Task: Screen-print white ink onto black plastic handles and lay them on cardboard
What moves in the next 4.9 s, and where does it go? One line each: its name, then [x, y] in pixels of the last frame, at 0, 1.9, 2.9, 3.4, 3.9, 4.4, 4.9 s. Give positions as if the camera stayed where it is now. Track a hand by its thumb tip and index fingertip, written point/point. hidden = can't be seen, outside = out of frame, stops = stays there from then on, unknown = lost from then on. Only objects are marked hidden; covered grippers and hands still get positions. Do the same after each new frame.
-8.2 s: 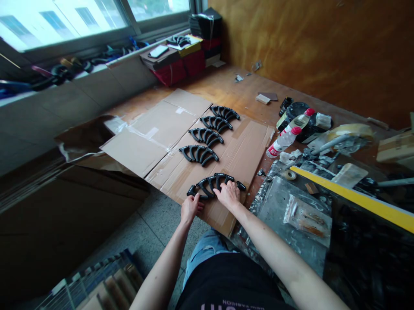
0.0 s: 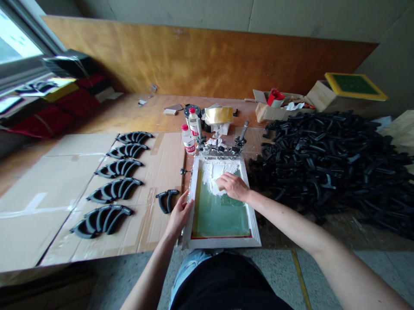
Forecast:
screen-printing frame with yellow edge: [221, 201] [222, 161] [221, 201] [220, 201] [222, 203] [230, 163] [230, 163]
small wooden squeegee: [219, 183] [220, 143] [220, 159] [223, 183] [219, 162] [221, 143] [221, 143]
black plastic handle: hidden [230, 183] hidden hidden hidden [224, 183] [156, 216]
left hand: [193, 200]/[189, 192] [169, 184]/[172, 190] [194, 200]/[190, 191] [193, 200]/[191, 193] [192, 197]/[189, 188] [191, 168]/[194, 167] [161, 215]/[170, 221]
right hand: [225, 185]/[221, 186] [237, 187]/[232, 182] [221, 163]/[218, 158] [226, 185]/[224, 188] [219, 169]/[214, 158] [231, 185]/[230, 179] [250, 179]/[248, 177]

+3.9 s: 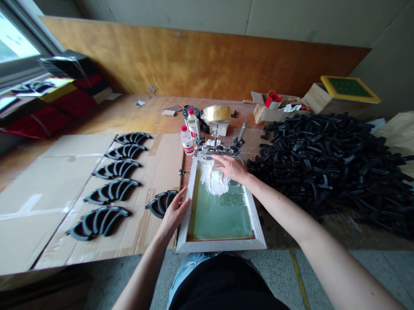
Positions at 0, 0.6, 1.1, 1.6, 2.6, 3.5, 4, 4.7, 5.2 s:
screen-printing frame with yellow edge: [221, 203] [229, 163] [229, 163] [229, 163] [221, 203] [221, 204] [231, 157] [226, 161] [226, 161]
small wooden squeegee: [218, 163] [220, 144] [220, 144] [220, 144] [220, 158] [220, 168] [230, 145] stops
black plastic handle: hidden [222, 184] [151, 217] [150, 217] stops
black plastic handle: hidden hidden hidden [253, 178] hidden hidden [222, 184] [141, 230] [143, 229]
black plastic handle: hidden hidden hidden hidden hidden hidden hidden [251, 177] [222, 185]
left hand: [191, 198]/[187, 189] [190, 169]/[192, 167] [159, 216]/[169, 222] unknown
right hand: [218, 169]/[212, 158] [230, 186]/[229, 180] [249, 179]/[247, 177] [247, 181]/[246, 172] [225, 163]/[222, 154] [220, 172]/[216, 164] [236, 178]/[235, 173] [252, 179]/[252, 178] [229, 188]/[225, 185]

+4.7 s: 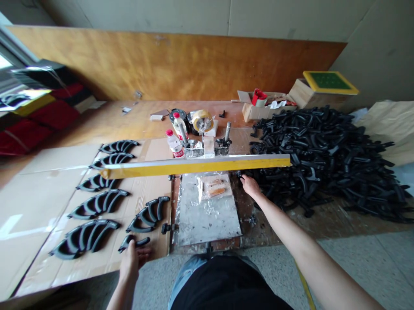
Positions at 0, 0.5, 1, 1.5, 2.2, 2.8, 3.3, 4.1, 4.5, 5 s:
screen-printing frame with yellow edge: [199, 165] [199, 165] [209, 204] [211, 204] [212, 205] [217, 157] [242, 142] stops
small wooden squeegee: [208, 146] [208, 146] [208, 146] [198, 185] [203, 162] [207, 145] hidden hidden hidden hidden
black plastic handle: [160, 206] [160, 206] [160, 206] [160, 206] [160, 206] [160, 206] [160, 206] [154, 199] stops
black plastic handle: [152, 210] [152, 210] [152, 210] [152, 210] [152, 210] [152, 210] [152, 210] [144, 208] stops
black plastic handle: [241, 176] [212, 187] hidden hidden hidden [212, 185] [164, 236] [118, 251] [114, 252] [114, 253]
left hand: [137, 240]/[145, 245] [153, 181]/[162, 184] [166, 195]/[175, 191] [180, 206]/[179, 199] [175, 204]/[175, 197] [156, 170]/[167, 165] [162, 234]/[178, 236] [123, 245]/[136, 255] [129, 242]/[132, 237] [131, 238]/[129, 235]
right hand: [243, 178]/[242, 177] [219, 189]/[214, 187] unknown

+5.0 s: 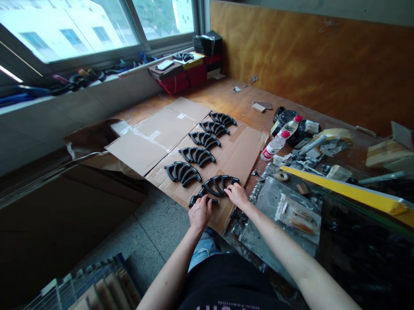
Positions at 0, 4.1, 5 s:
black plastic handle: [234, 181] [230, 191] [230, 191]
black plastic handle: hidden [392, 305] [301, 215]
left hand: [210, 201]/[207, 195] [224, 214]/[221, 203] [253, 194]/[249, 186]
right hand: [226, 189]/[227, 190] [391, 309]/[392, 297] [296, 225]/[295, 208]

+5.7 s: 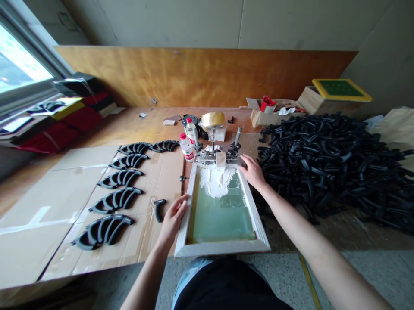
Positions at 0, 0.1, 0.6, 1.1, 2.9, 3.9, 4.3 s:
screen-printing frame with yellow edge: [221, 207] [220, 206] [219, 205] [220, 206] [230, 160] [220, 206] [221, 206]
small wooden squeegee: [221, 159] [220, 162] [221, 187] [218, 163] [220, 147] [220, 190] [219, 190]
left hand: [186, 202]/[188, 197] [191, 206]/[188, 198] [192, 207]/[190, 200] [188, 202]/[187, 196] [167, 180]/[172, 177] [191, 206]/[190, 199] [192, 205]/[189, 199]
right hand: [239, 167]/[240, 159] [228, 167]/[226, 156] [222, 190]/[221, 193] [218, 168]/[215, 156] [223, 192]/[217, 189] [224, 189]/[222, 191] [219, 191]/[217, 190]

